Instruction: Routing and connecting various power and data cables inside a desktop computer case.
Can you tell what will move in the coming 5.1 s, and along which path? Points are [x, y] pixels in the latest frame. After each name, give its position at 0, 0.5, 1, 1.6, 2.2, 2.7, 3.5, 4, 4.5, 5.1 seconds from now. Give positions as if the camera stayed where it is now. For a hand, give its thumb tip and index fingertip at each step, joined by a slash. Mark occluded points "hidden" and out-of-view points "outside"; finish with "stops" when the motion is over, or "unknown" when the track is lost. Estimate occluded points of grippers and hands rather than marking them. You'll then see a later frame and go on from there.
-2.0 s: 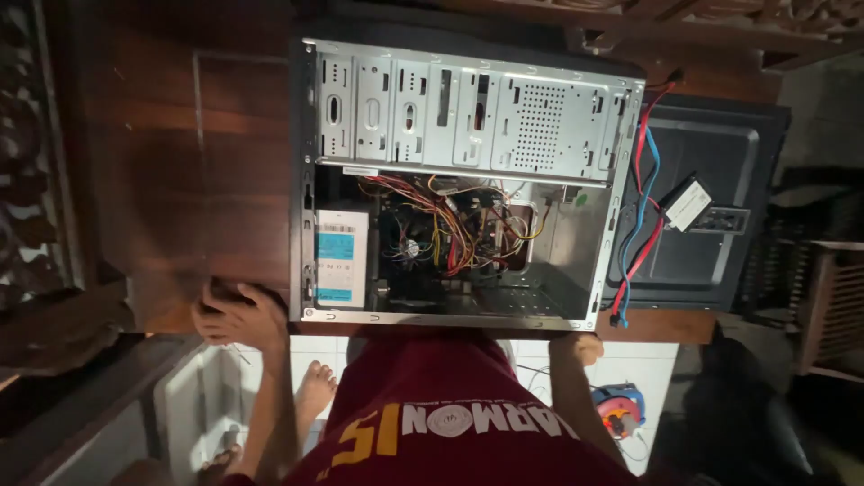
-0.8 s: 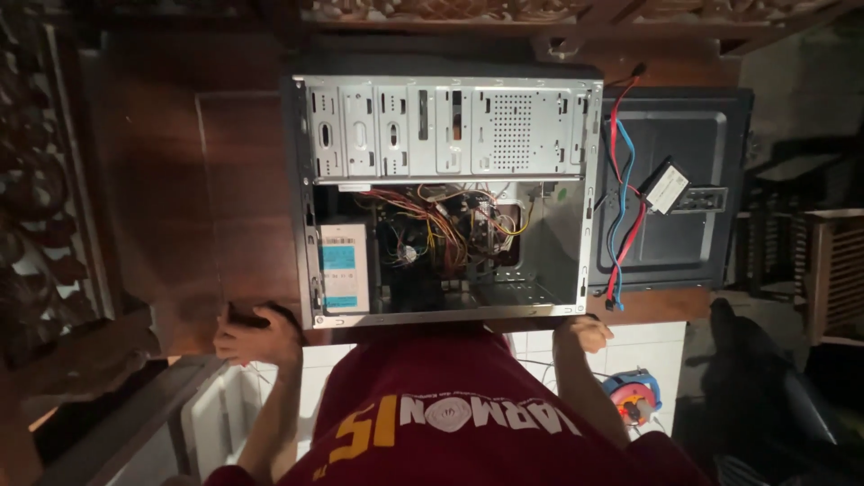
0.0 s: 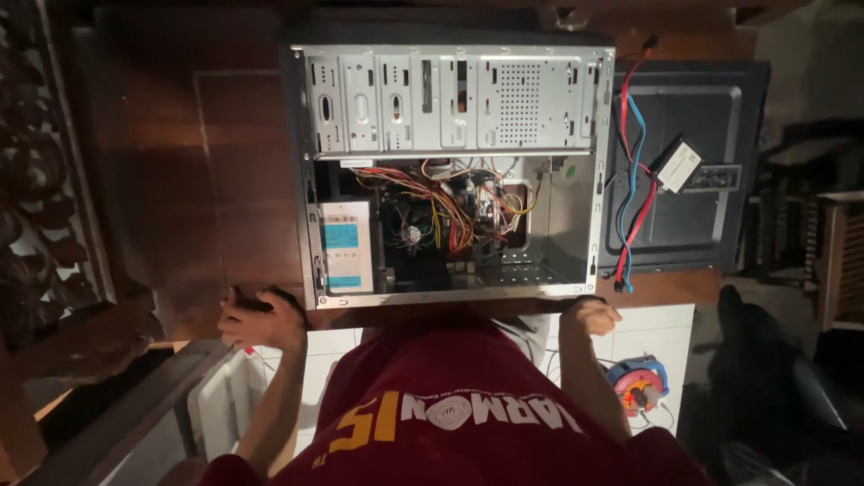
multicoloured power cable bundle with white connectors: [445, 203] [445, 203] [445, 203] [445, 203] [445, 203] [454, 189] [459, 185] [456, 183] [456, 181] [457, 188]
left hand: [260, 293]/[230, 291] [260, 293]/[233, 289] [252, 294]/[233, 292] [253, 291]/[235, 290] [260, 218]/[267, 211] [422, 163]/[434, 165] [442, 166]/[434, 171] [441, 152]/[433, 164] [446, 154]/[439, 169] [445, 148]/[434, 150]
right hand: [610, 318]/[611, 317] [614, 322]/[616, 320] [637, 324]/[621, 316] [622, 15]/[626, 31] [474, 113]/[510, 139] [467, 157]/[480, 163] [478, 188]/[491, 189] [469, 195]/[486, 192] [481, 190]/[494, 178] [481, 197]/[492, 184]

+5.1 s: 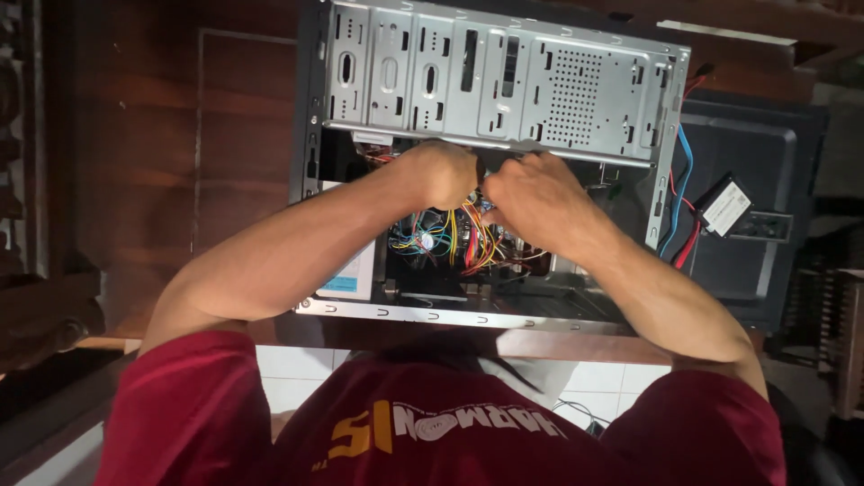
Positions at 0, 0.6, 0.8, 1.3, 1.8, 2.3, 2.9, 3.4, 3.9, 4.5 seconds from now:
multicoloured power cable bundle with white connectors: [475, 208] [483, 203] [489, 199] [506, 199] [533, 194] [537, 208] [510, 217] [506, 202] [503, 195] [499, 182]
left hand: [463, 174]/[452, 176] [461, 197]/[451, 185] [475, 211]/[459, 188] [475, 207]/[468, 204] [487, 199]/[512, 180] [525, 237]/[576, 167] [492, 180]/[569, 153] [518, 173]/[565, 164] [534, 180]/[562, 148] [540, 180]/[558, 135]
right hand: [497, 219]/[508, 209] [507, 211]/[523, 212] [517, 199]/[530, 207] [533, 209]/[533, 205] [562, 207]/[574, 173] [563, 190]/[575, 189] [546, 251]/[548, 234] [510, 197]/[511, 189] [511, 180]/[518, 200] [518, 156]/[520, 137]

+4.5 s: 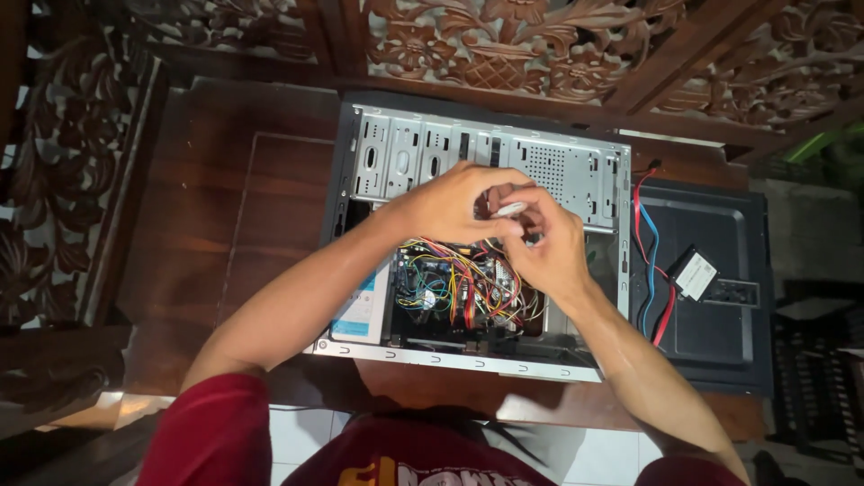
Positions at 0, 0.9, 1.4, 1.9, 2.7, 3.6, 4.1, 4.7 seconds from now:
multicoloured power cable bundle with white connectors: [486, 236] [488, 235] [493, 234] [490, 239] [484, 238] [499, 231] [505, 230] [498, 233]
left hand: [518, 232]/[530, 198] [496, 231]/[505, 201] [495, 236]/[499, 220] [496, 234]/[497, 231] [487, 222]/[478, 223] [505, 198]/[493, 197] [509, 206]/[495, 206] [492, 227]/[471, 216]
right hand: [502, 217]/[501, 201] [502, 222]/[511, 208] [505, 223]/[516, 222] [684, 260]/[692, 244] [670, 217]/[673, 216] [509, 289]/[511, 276] [511, 282]/[511, 288] [517, 251]/[514, 240]

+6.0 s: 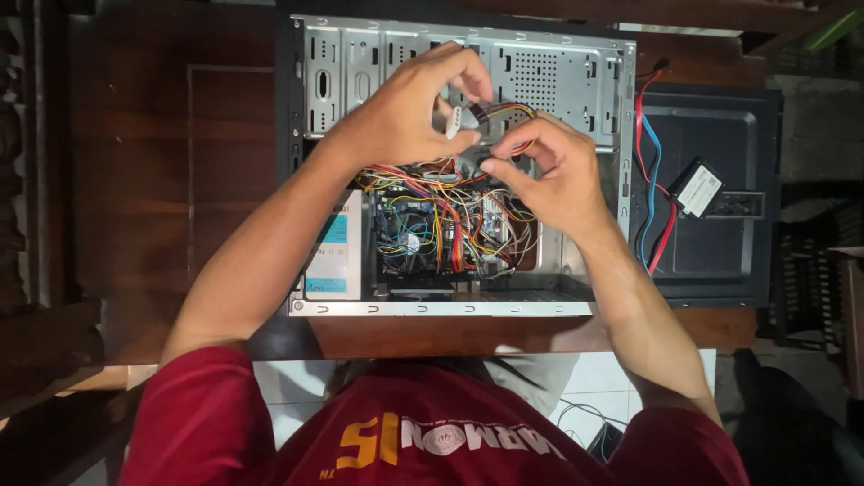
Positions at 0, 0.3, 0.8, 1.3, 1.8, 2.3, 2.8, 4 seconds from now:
multicoloured power cable bundle with white connectors: [481, 135] [482, 136] [477, 136] [478, 128] [489, 148] [457, 204] [443, 205] [442, 213]
left hand: [468, 135]/[478, 101] [474, 141]/[480, 102] [486, 113]/[470, 112] [475, 119]/[498, 71] [470, 151]/[481, 130] [418, 191]/[456, 171] [396, 188]/[399, 192] [408, 198]/[412, 198]
right hand: [488, 170]/[501, 154] [486, 174]/[505, 149] [499, 156]/[500, 138] [512, 139]/[530, 101] [494, 161]/[509, 120] [490, 231]/[480, 224] [451, 223]/[458, 207] [451, 219]/[446, 200]

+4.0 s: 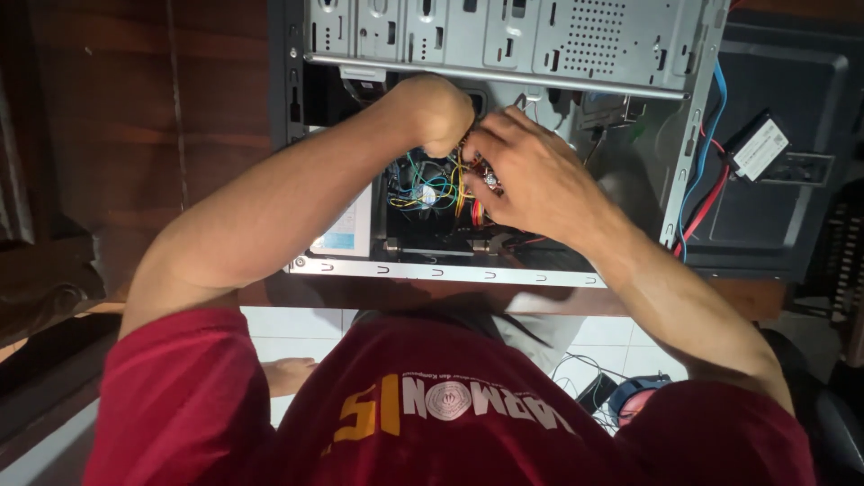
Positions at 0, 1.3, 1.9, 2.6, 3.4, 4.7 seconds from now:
multicoloured power cable bundle with white connectors: [466, 162] [491, 165] [491, 165] [495, 168] [506, 160] [502, 159]
left hand: [426, 140]/[429, 140] [449, 127]/[453, 124] [452, 128]/[451, 130] [475, 135]/[479, 137] [485, 174]/[505, 109] [443, 151]/[465, 165]
right hand: [480, 172]/[475, 149] [537, 184]/[544, 150] [518, 183]/[542, 135] [521, 205]/[517, 196] [532, 176]/[543, 166] [531, 136]/[523, 126]

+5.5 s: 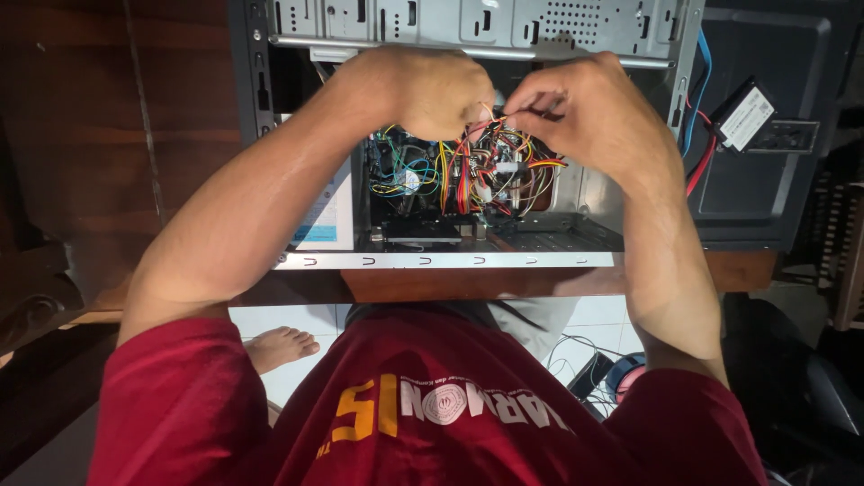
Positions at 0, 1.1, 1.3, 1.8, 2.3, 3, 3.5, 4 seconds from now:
multicoloured power cable bundle with white connectors: [486, 142] [499, 122] [501, 108] [508, 83] [507, 77] [504, 67] [502, 67] [498, 76]
left hand: [456, 117]/[460, 141] [424, 124]/[423, 129] [441, 141]/[437, 131] [466, 145]/[449, 117] [486, 108]/[497, 83] [478, 103]/[480, 54] [475, 94]/[461, 49] [475, 120]/[434, 67]
right hand: [521, 124]/[508, 112] [561, 96]/[543, 94] [562, 79]/[547, 62] [561, 34]/[556, 10] [552, 36]/[556, 9] [498, 197]/[486, 193] [499, 172]/[514, 166] [508, 165]/[493, 147]

